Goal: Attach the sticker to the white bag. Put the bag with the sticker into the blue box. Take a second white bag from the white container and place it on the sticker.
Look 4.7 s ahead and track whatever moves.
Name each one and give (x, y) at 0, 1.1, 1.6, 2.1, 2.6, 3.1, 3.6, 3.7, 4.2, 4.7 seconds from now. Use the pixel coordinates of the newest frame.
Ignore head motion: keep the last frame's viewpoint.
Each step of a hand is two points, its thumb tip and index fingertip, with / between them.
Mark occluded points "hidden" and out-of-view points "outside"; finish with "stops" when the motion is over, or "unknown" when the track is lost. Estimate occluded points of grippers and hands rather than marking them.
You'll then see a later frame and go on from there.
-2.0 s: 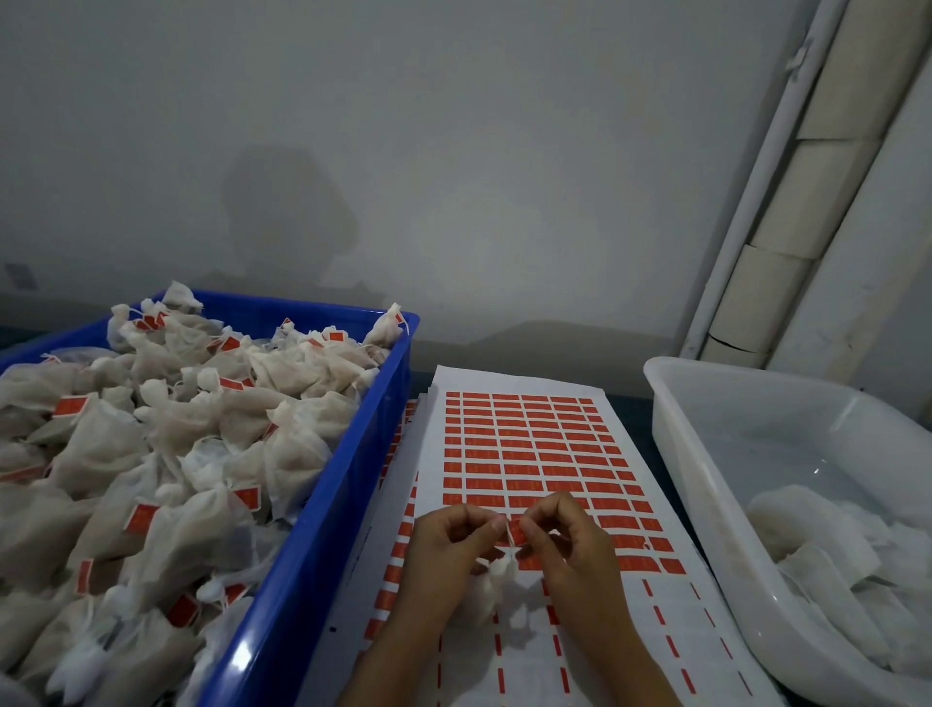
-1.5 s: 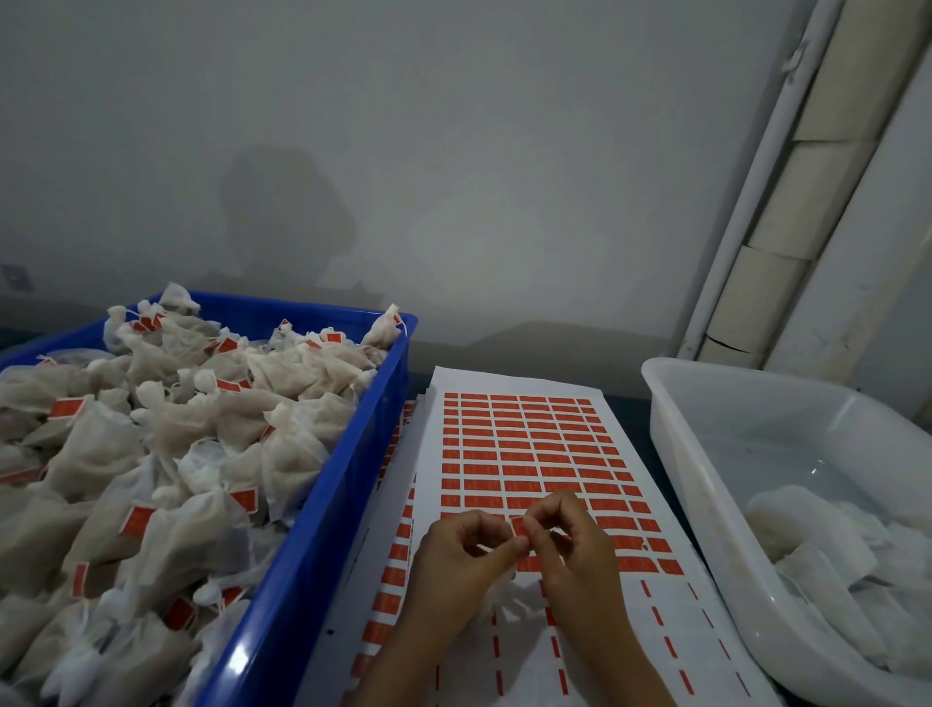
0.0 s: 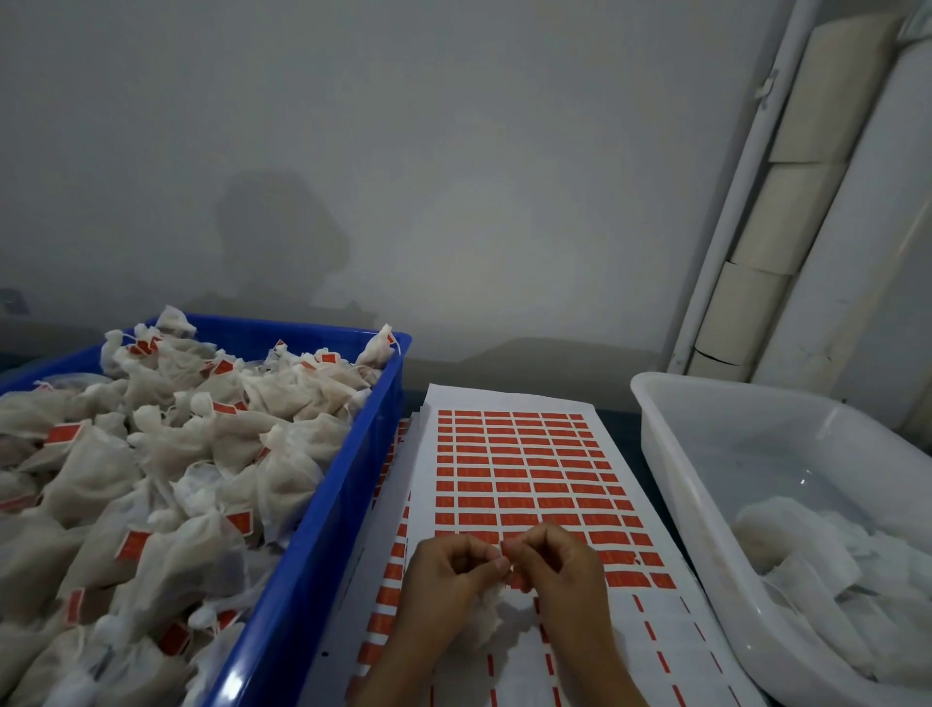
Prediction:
white drawstring bag: (481, 615) (472, 595) (356, 319) (279, 394) (216, 387) (219, 399) (222, 410) stops
red sticker: (505, 551) (501, 568) (366, 302) (289, 374) (225, 366) hidden hidden hidden hidden hidden
left hand: (506, 552)/(509, 556) (477, 580)/(471, 569) (371, 323)/(355, 348) (298, 393)/(270, 417) (212, 406)/(200, 424) (249, 358)/(225, 347) (510, 462)/(512, 480) (509, 507)/(508, 515) (525, 548)/(522, 554) (523, 547)/(524, 554)
right hand: (506, 541)/(504, 552) (518, 544)/(505, 536) (523, 542)/(504, 540) (514, 549)/(498, 553) (501, 542)/(491, 555) (496, 555)/(485, 564) (570, 522)/(557, 529) (575, 529)/(558, 536) (752, 477)/(734, 483) (814, 549)/(845, 556)

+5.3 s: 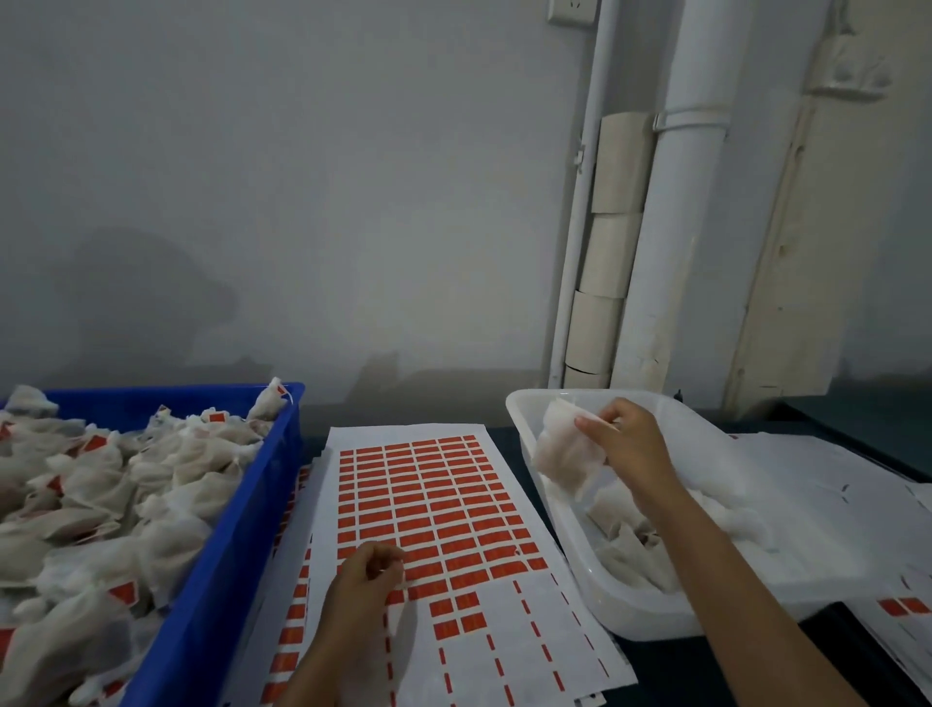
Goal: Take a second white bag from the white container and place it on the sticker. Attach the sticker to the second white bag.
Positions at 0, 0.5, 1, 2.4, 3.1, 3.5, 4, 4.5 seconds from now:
white drawstring bag: (568, 446) (421, 559) (414, 566) (391, 583) stops
left hand: (399, 563)/(405, 556) (420, 544)/(413, 535) (395, 544)/(391, 548) (403, 549)/(379, 540) (415, 558)/(411, 555) (410, 555)/(407, 558) (404, 550)/(393, 546) (413, 557)/(402, 552)
right hand: (577, 413)/(594, 429) (427, 518)/(441, 529) (451, 529)/(449, 531) (458, 533)/(444, 540) (418, 561)/(417, 561) (416, 566)/(422, 566) (450, 543)/(456, 544) (416, 543)/(417, 552)

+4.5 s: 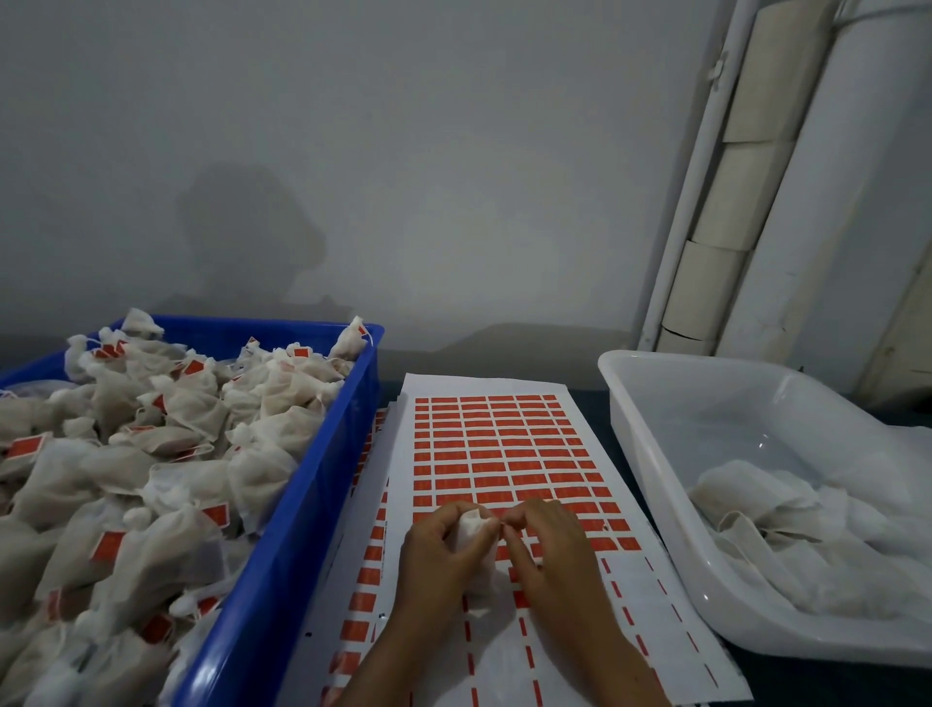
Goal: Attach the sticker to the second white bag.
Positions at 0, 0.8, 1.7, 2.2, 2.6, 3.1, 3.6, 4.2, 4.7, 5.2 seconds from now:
white drawstring bag: (478, 548) (487, 543) (475, 555) (484, 553) (488, 556) (489, 558) (480, 558) (489, 557) (490, 564) (491, 569)
left hand: (496, 518)/(483, 511) (522, 540)/(500, 519) (470, 521)/(480, 517) (487, 522)/(481, 516) (473, 519)/(494, 524) (484, 522)/(492, 516) (477, 518)/(469, 515) (493, 523)/(481, 511) (502, 530)/(489, 519) (511, 528)/(492, 514)
right hand: (504, 506)/(500, 513) (507, 520)/(511, 520) (493, 535)/(487, 519) (495, 535)/(490, 522) unknown

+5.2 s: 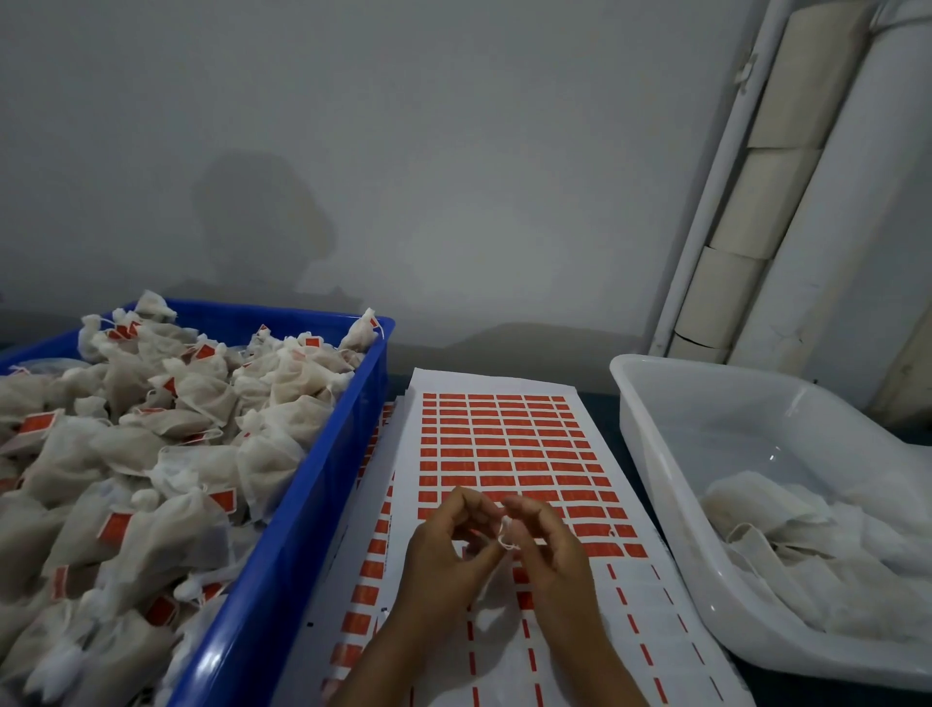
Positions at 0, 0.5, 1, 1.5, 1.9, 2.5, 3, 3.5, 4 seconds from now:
white drawstring bag: (497, 568) (492, 572) (491, 569) (490, 568) (497, 565) (499, 560) (502, 558) (491, 537) (496, 542)
left hand: (518, 528)/(499, 513) (502, 523)/(486, 508) (501, 523)/(498, 518) (498, 530)/(486, 513) (503, 529)/(497, 512) (499, 528)/(498, 531) (533, 564)/(515, 537) (497, 522)/(500, 522) (513, 534)/(501, 525)
right hand: (507, 520)/(497, 505) (501, 526)/(497, 520) (507, 521)/(499, 528) (504, 532)/(496, 524) (504, 527)/(501, 533) (515, 519)/(513, 524) (522, 523)/(513, 522) (490, 535)/(493, 516) (501, 535)/(499, 520)

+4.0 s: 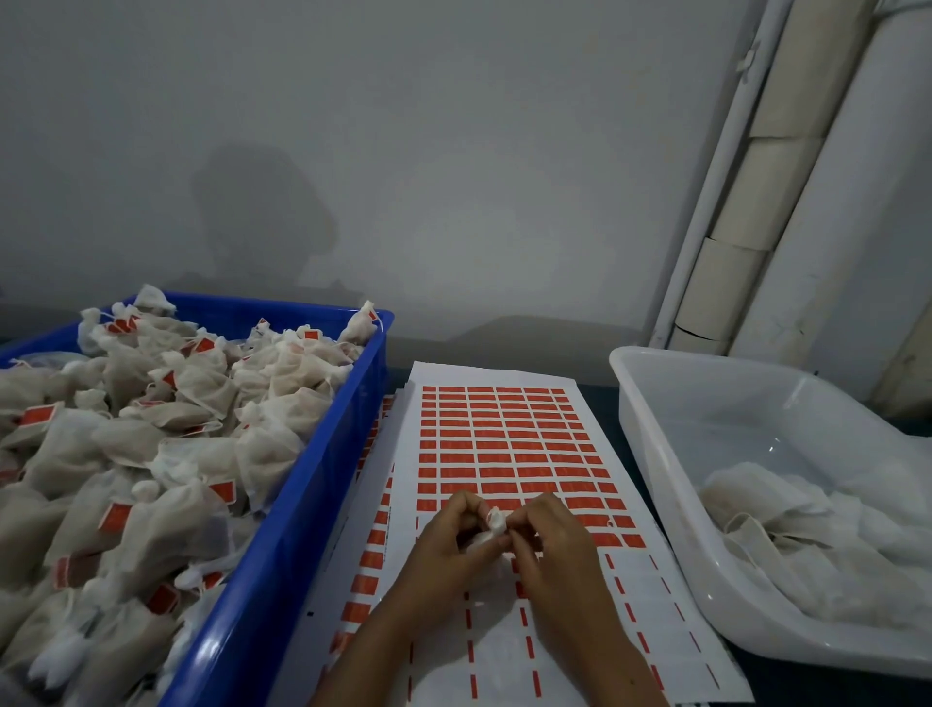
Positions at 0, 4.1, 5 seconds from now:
white drawstring bag: (494, 532) (389, 486) (390, 484)
left hand: (510, 524)/(499, 516) (419, 477)/(452, 457) (427, 479)/(462, 463)
right hand: (499, 525)/(497, 511) (425, 482)/(434, 472) (421, 518)/(431, 496)

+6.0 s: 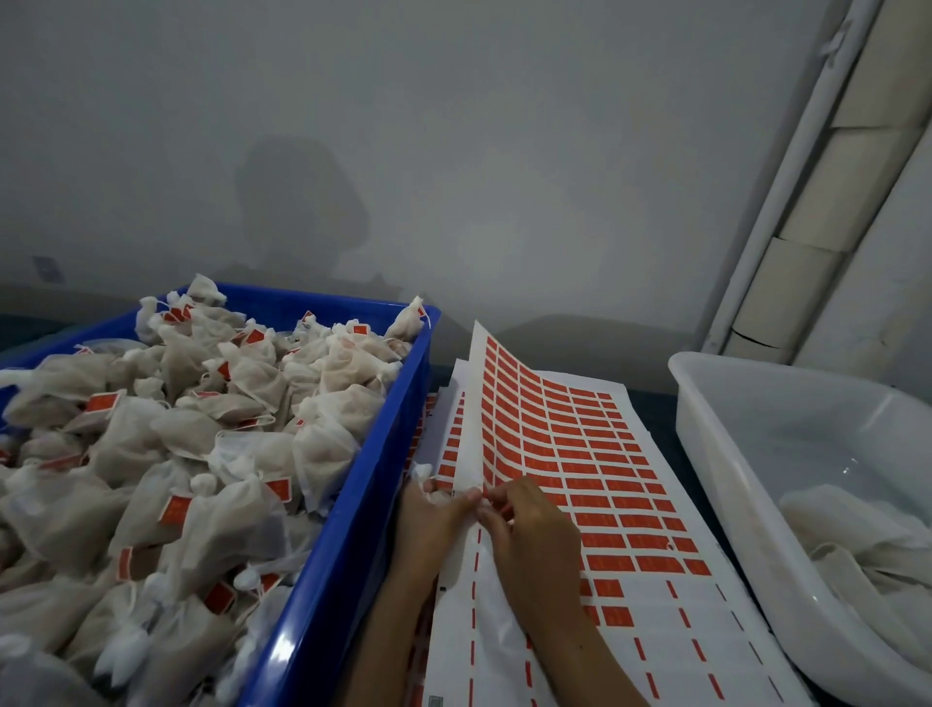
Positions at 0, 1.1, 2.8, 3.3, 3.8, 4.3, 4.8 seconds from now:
white drawstring bag: (431, 485) (436, 487) (442, 488) (429, 486) (446, 474) (524, 557) (526, 568)
red sticker: hidden (495, 497) (495, 496) (514, 502) (529, 465) (555, 495) (577, 484)
left hand: (476, 492)/(461, 488) (476, 495)/(457, 479) (496, 484)/(461, 467) (467, 503)/(438, 471) (475, 462)/(472, 473) (527, 496)/(535, 512) (548, 519)/(551, 538)
right hand: (469, 514)/(481, 497) (470, 515)/(485, 499) (488, 498)/(492, 491) (526, 490)/(521, 492) (542, 473)/(534, 471) (559, 509)/(549, 511) (567, 513)/(558, 507)

